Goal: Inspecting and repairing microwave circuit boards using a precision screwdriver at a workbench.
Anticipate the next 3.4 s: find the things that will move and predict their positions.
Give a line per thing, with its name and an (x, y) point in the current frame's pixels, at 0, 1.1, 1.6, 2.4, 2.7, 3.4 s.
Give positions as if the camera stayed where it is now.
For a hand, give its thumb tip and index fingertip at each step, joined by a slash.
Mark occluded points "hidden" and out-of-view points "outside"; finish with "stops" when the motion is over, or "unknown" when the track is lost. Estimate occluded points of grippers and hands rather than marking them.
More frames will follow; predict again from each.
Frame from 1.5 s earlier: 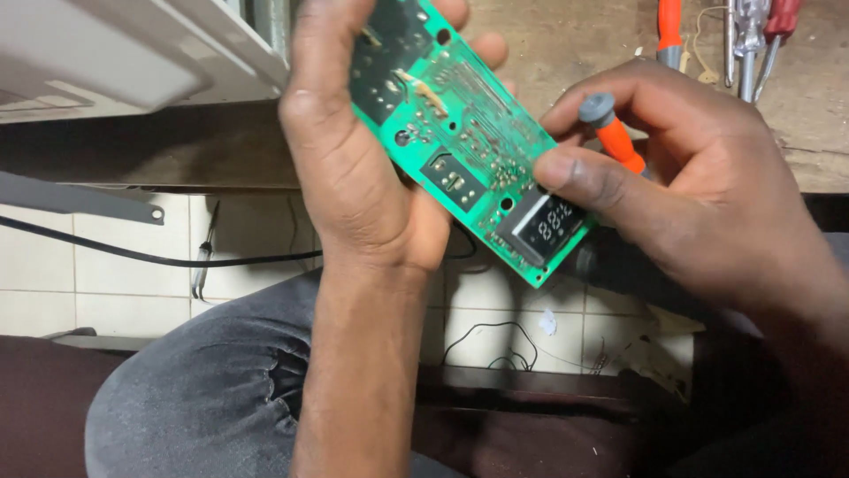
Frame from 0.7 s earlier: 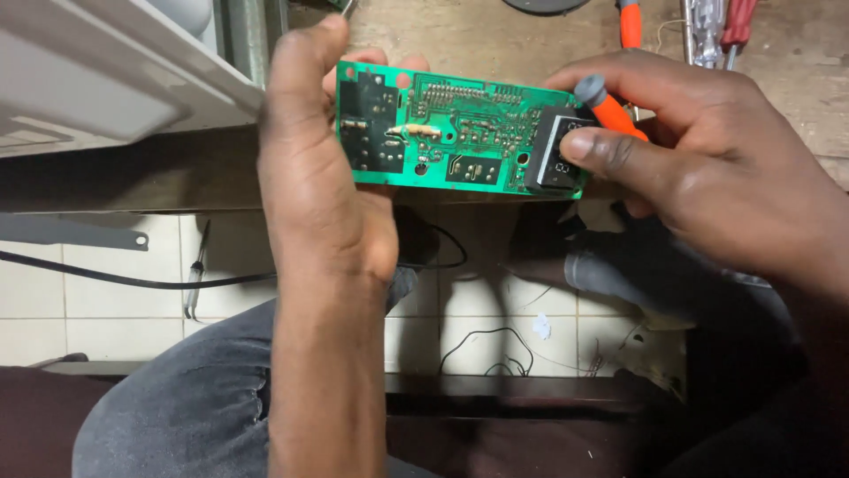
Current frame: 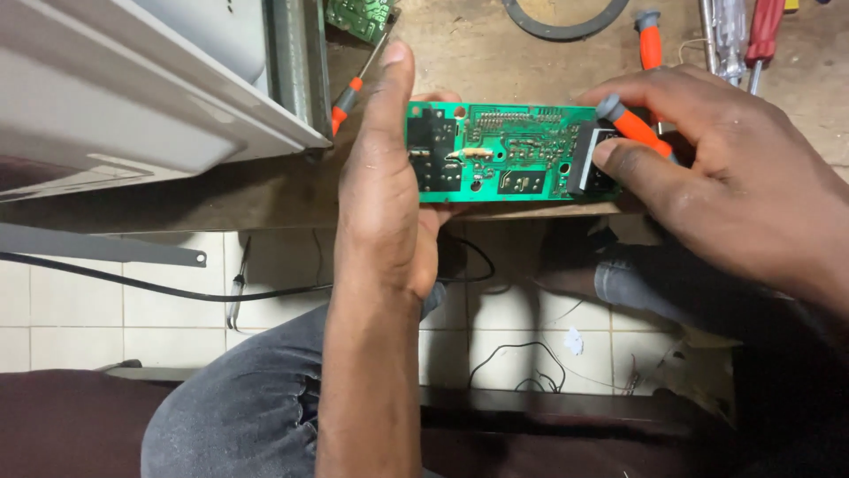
orange and grey precision screwdriver: (639, 130) (674, 120) (689, 99) (655, 149) (655, 130) (641, 153)
left hand: (395, 55)/(437, 94) (405, 59)/(444, 98) (412, 91)/(443, 102) (408, 58)/(439, 107) (418, 71)/(426, 125) (428, 103)/(428, 131)
right hand: (606, 148)/(586, 109) (615, 139)/(616, 85) (624, 124)/(636, 81) (605, 188)/(610, 104) (594, 195)/(605, 103) (589, 195)/(602, 118)

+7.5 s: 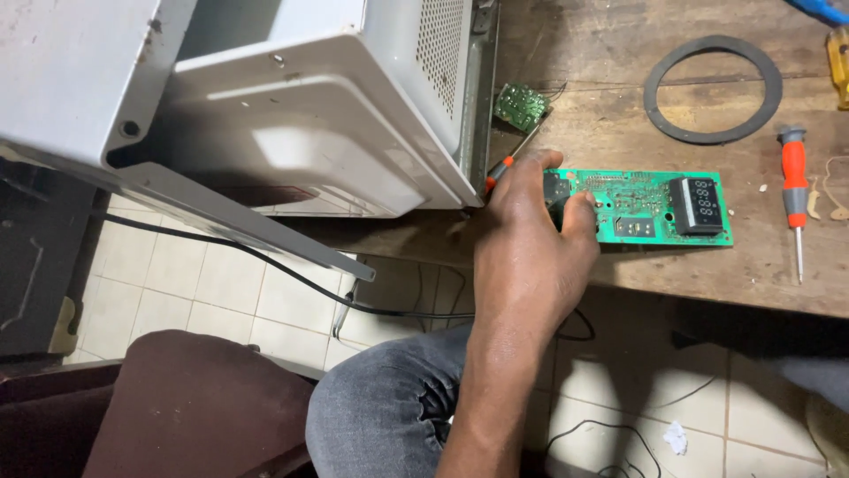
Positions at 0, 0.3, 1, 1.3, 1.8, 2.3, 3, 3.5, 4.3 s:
green circuit board with digital display: (637, 207) (630, 212) (653, 218) (667, 221) (667, 224) (671, 225) (683, 225) (686, 225) (647, 221)
orange and grey precision screwdriver: hidden (845, 388) (799, 272) (820, 262) (829, 246) (838, 241) (772, 219) (774, 248) outside
left hand: (580, 202)/(556, 159) (580, 202)/(538, 159) (563, 206)/(582, 153) (568, 217)/(599, 159) (568, 230)/(611, 165) (569, 225)/(610, 165) (584, 224)/(619, 161) (597, 225)/(623, 163) (587, 205)/(587, 161)
right hand: (815, 366)/(834, 377) (804, 449)/(762, 415) (749, 281)/(744, 264) (751, 263)/(757, 239) (759, 253)/(765, 232) (826, 188)/(791, 225) (783, 218)/(747, 205) (735, 257)/(727, 238) (848, 178)/outside

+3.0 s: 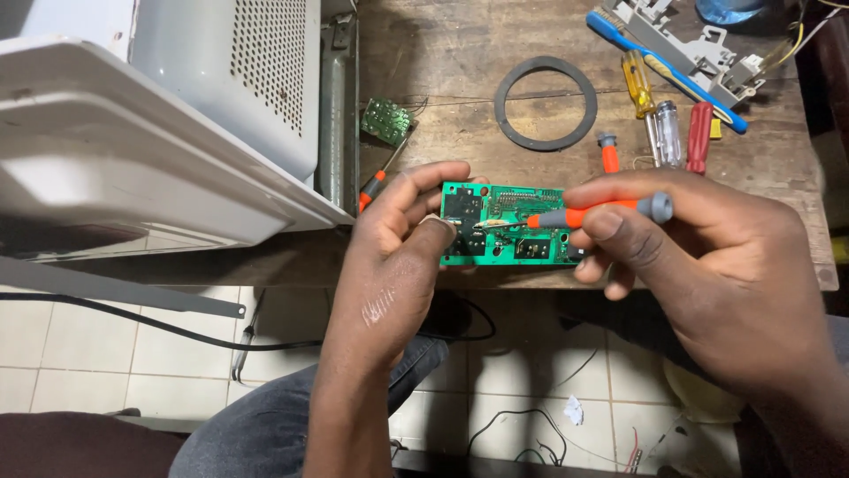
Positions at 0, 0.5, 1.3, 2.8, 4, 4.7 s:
green circuit board with digital display: (528, 226) (530, 225) (500, 224) (506, 240) stops
orange and grey precision screwdriver: (580, 216) (578, 243) (660, 177) hidden (643, 171) (643, 171)
orange and grey precision screwdriver: (610, 161) (610, 161) (610, 161) (559, 177) (592, 231) (586, 239)
left hand: (444, 232)/(470, 170) (455, 233)/(474, 171) (445, 214)/(443, 171) (440, 228)/(452, 189) (445, 223)/(456, 185) (443, 219)/(451, 186)
right hand: (595, 213)/(572, 204) (563, 252)/(556, 235) (643, 174)/(674, 173) (577, 225)/(567, 188) (534, 248)/(529, 239) (536, 252)/(549, 236)

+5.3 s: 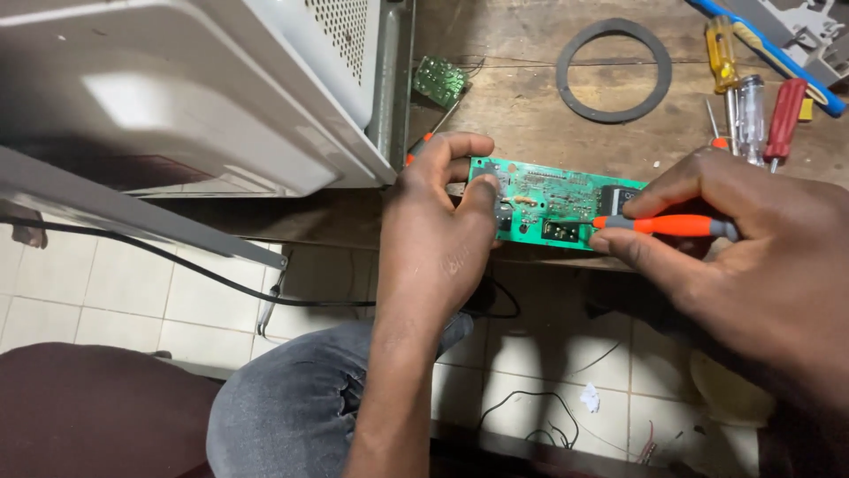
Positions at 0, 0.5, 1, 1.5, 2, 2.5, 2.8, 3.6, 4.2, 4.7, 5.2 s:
orange and grey precision screwdriver: (657, 226) (646, 212) (645, 215) (641, 227) (640, 223) (645, 219) (650, 217) (653, 216) (644, 212) (643, 212) (648, 207)
right hand: (604, 230)/(641, 215) (609, 222)/(622, 204) (605, 218)/(621, 203) (601, 225)/(617, 202) (600, 220)/(618, 202) (605, 218)/(619, 202) (607, 218)/(621, 202) (613, 220)/(625, 204) (610, 222)/(619, 204) (607, 223)/(618, 202) (615, 215)/(625, 195)

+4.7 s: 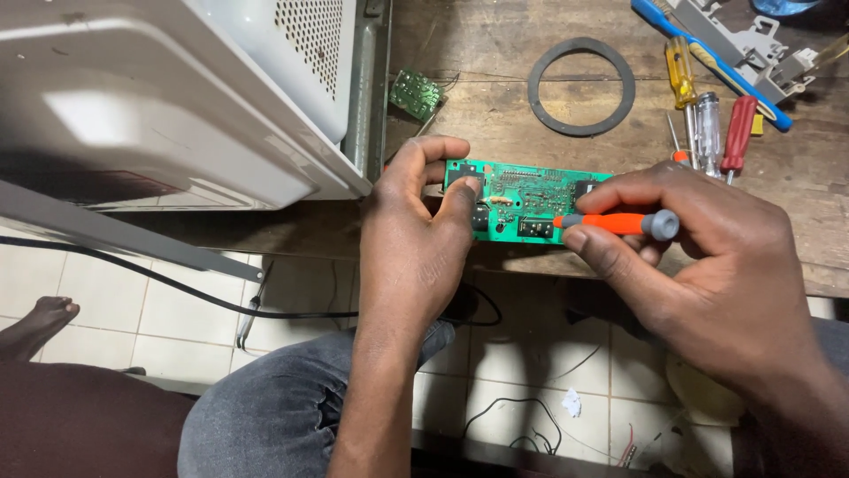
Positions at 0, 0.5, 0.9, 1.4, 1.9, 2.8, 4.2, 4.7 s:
green circuit board with digital display: (528, 204) (527, 203) (529, 203) (532, 205) (528, 204) (533, 204) (528, 185) (527, 185)
orange and grey precision screwdriver: (606, 223) (611, 218) (608, 220) (611, 220) (608, 218) hidden (702, 293) (693, 297)
left hand: (465, 183)/(467, 153) (465, 183)/(467, 153) (467, 184)/(469, 153) (470, 185)/(471, 155) (471, 186)/(468, 155) (480, 199)/(459, 165) (492, 167)/(443, 153) (491, 170)/(445, 157)

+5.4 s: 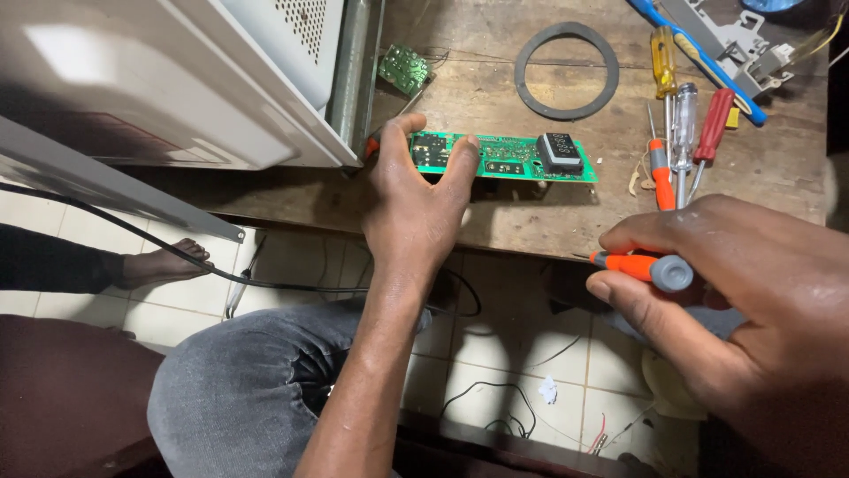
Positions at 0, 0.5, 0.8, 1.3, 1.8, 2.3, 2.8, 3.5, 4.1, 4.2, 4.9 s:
orange and grey precision screwdriver: (629, 266) (627, 267) (621, 268) (620, 272) (633, 280) (630, 278) (627, 278) (630, 271) (640, 253) (630, 255) (670, 222)
left hand: (466, 140)/(427, 128) (467, 140)/(428, 129) (466, 141)/(429, 130) (484, 218)/(404, 153) unknown
right hand: (600, 281)/(611, 244) (597, 282)/(607, 249) (596, 285)/(602, 251) (593, 291)/(601, 251) (601, 293)/(605, 263) (600, 294)/(608, 256) (594, 299)/(603, 257) (606, 296)/(622, 263) (618, 275)/(624, 235) (613, 279)/(616, 238) (650, 236)/(657, 205)

